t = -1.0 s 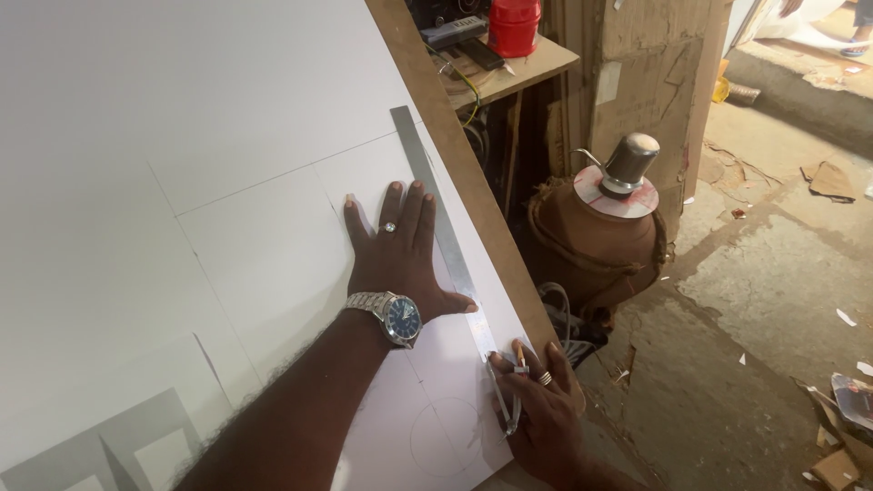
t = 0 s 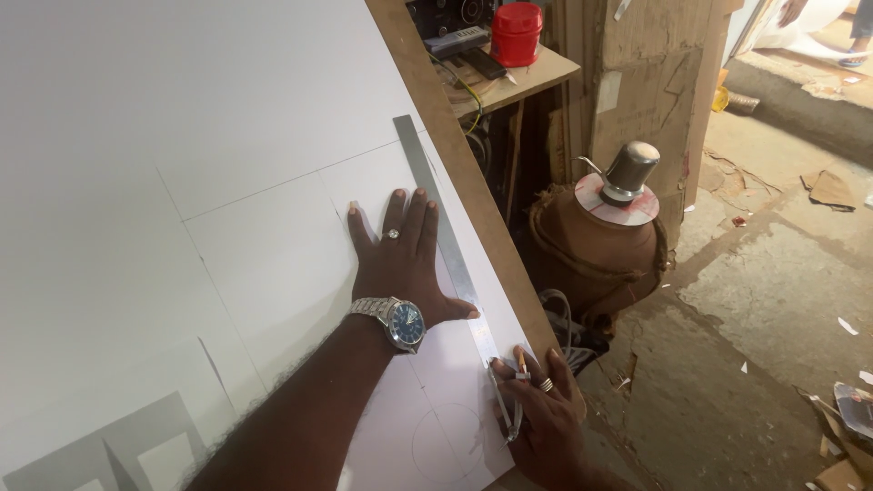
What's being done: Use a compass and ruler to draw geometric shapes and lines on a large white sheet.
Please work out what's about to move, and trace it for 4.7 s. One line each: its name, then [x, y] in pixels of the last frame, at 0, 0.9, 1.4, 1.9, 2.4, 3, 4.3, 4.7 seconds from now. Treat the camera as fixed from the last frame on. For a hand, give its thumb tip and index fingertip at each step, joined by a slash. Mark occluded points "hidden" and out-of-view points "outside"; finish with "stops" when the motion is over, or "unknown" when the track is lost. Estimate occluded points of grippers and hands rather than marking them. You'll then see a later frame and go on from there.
metal drawing compass with pencil: [513, 398] [514, 398] [554, 360] [538, 358] [531, 356] [522, 336] [441, 129] [499, 265]
right hand: [499, 403]/[499, 386] [505, 404]/[502, 386] [544, 367]/[531, 341] [526, 361]/[519, 343] [520, 359]/[513, 346] [512, 343]/[503, 342] [432, 140]/[430, 135] [486, 269]/[478, 258]

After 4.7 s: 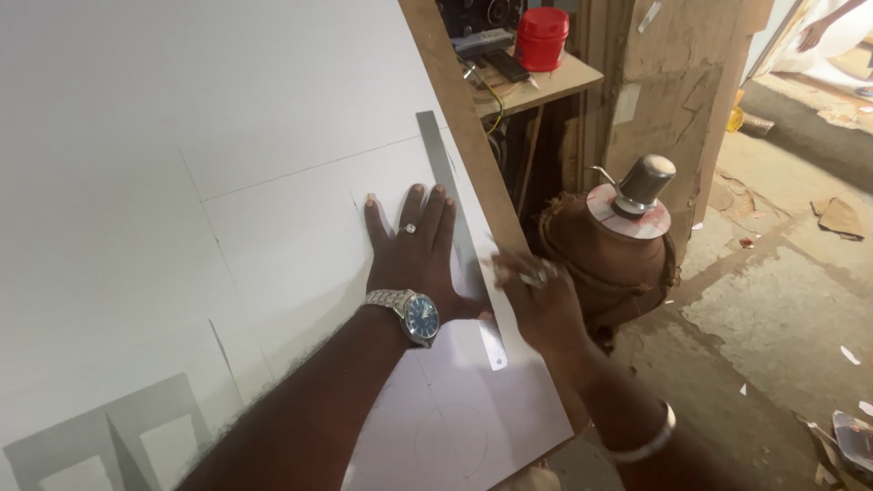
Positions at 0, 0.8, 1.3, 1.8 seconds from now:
steel ruler: [462, 241] [463, 245] [290, 338] [249, 374]
metal drawing compass with pencil: [517, 269] [564, 372] stops
left hand: [486, 318]/[443, 201] [483, 321]/[443, 203] [335, 414]/[260, 293] [300, 457]/[220, 345]
right hand: [504, 272]/[496, 259] [554, 370]/[548, 345] [551, 379]/[545, 351] [550, 370]/[546, 346]

